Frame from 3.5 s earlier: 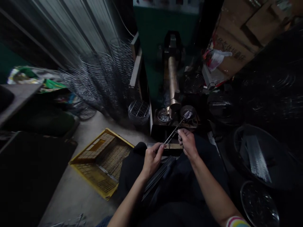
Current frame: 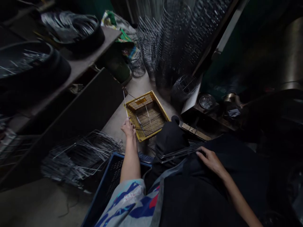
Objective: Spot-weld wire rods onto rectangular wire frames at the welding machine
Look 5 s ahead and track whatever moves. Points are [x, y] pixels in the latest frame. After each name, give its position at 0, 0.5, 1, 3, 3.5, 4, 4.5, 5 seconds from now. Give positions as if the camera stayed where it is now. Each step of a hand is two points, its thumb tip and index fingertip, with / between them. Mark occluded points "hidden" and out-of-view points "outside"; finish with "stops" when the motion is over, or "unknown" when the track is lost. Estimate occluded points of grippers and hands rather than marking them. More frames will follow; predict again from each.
rectangular wire frame: hidden hidden hidden [218, 174] [207, 147] [214, 149] [217, 152] [235, 161]
straight wire rod: hidden hidden hidden hidden [287, 177] [273, 160] [252, 165] [237, 160]
left hand: [127, 117]/[132, 118] [155, 139]/[154, 140] [171, 164]/[170, 156] [188, 172]/[180, 152] [184, 165]/[171, 143] [185, 167]/[174, 144] [190, 168]/[179, 146] [194, 172]/[183, 148]
right hand: [198, 152]/[196, 153] [197, 151]/[195, 149] [187, 160]/[187, 158] outside outside/[288, 189] [249, 210]/[251, 179] [236, 191]/[240, 169] [226, 196]/[230, 170]

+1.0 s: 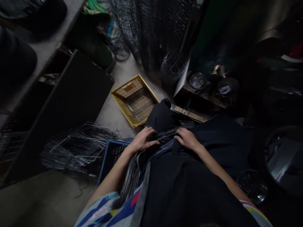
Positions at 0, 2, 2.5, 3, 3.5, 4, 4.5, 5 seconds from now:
rectangular wire frame: hidden [202, 145] [192, 122] [196, 122] [199, 125] [215, 130] [214, 127] [216, 124]
straight wire rod: hidden hidden [258, 137] [247, 123] [229, 132] [216, 129] [214, 124] [215, 122]
left hand: [159, 141]/[157, 135] [171, 144]/[166, 130] [166, 139]/[157, 123] [168, 140]/[159, 123] [171, 141]/[164, 123] [176, 144]/[168, 126] [177, 145]/[170, 125] [178, 144]/[171, 123]
right hand: [175, 137]/[175, 135] [282, 158]/[282, 155] [256, 175]/[257, 147] [222, 167]/[225, 143] [214, 155]/[219, 136] [204, 160]/[209, 138] [205, 163]/[209, 142] [206, 160]/[209, 139]

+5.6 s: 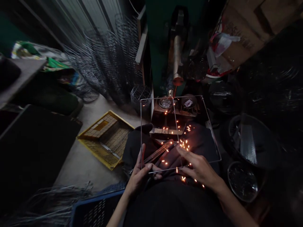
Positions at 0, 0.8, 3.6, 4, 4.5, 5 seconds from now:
rectangular wire frame: [178, 132] [169, 81] [182, 118] [178, 110] [172, 106] [171, 102]
straight wire rod: [177, 130] [169, 79] hidden hidden hidden hidden
left hand: [151, 164]/[143, 147] [150, 99]/[145, 90] [171, 121]/[169, 123] [165, 118]/[165, 122] [160, 115]/[161, 120] [158, 116]/[160, 120]
right hand: [183, 168]/[177, 147] [177, 100]/[179, 90] unknown

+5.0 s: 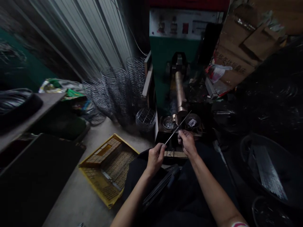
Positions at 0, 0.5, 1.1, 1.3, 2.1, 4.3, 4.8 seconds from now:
left hand: [164, 146]/[166, 149] [165, 146]/[167, 149] [165, 143]/[167, 147] [166, 143]/[167, 146] [168, 135]/[169, 138] unknown
right hand: [178, 131]/[179, 135] [179, 130]/[181, 134] [178, 128]/[180, 132] [179, 127]/[180, 132] [183, 123]/[184, 128] [265, 173]/[269, 177] [260, 173]/[262, 175]

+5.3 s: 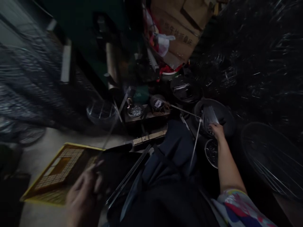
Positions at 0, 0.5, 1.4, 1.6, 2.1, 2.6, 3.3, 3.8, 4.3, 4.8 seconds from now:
rectangular wire frame: [151, 136] [137, 164] [130, 154] [133, 152] [139, 148] [142, 148] [140, 148] [140, 143] [132, 126] [115, 92]
straight wire rod: hidden hidden [150, 139] [152, 139] [140, 144] [138, 145] [139, 144] [139, 141] [132, 123] [114, 92]
left hand: [98, 175]/[100, 162] [104, 210]/[100, 194] [108, 196]/[104, 183] [111, 194]/[108, 180] [109, 192]/[104, 177] [113, 193]/[107, 176] [110, 200]/[102, 182] [110, 193]/[104, 176] [110, 166]/[102, 153] [95, 119]/[86, 111]
right hand: [210, 124]/[209, 123] [202, 128]/[202, 122] [159, 165]/[150, 152] [159, 163]/[151, 150] [151, 172]/[140, 159] [152, 174]/[142, 160] [157, 181]/[142, 169] [156, 175]/[142, 163] [147, 153]/[137, 142] [134, 109]/[130, 99]

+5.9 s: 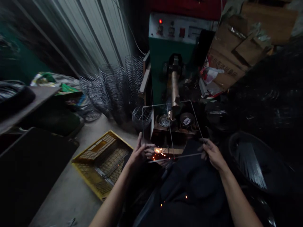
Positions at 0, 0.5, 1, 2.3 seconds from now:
rectangular wire frame: [171, 131] [180, 130] [191, 142] [176, 134]
right hand: [203, 144]/[200, 140] [249, 172]/[240, 165] [244, 192]/[245, 197] [178, 136]/[179, 141]

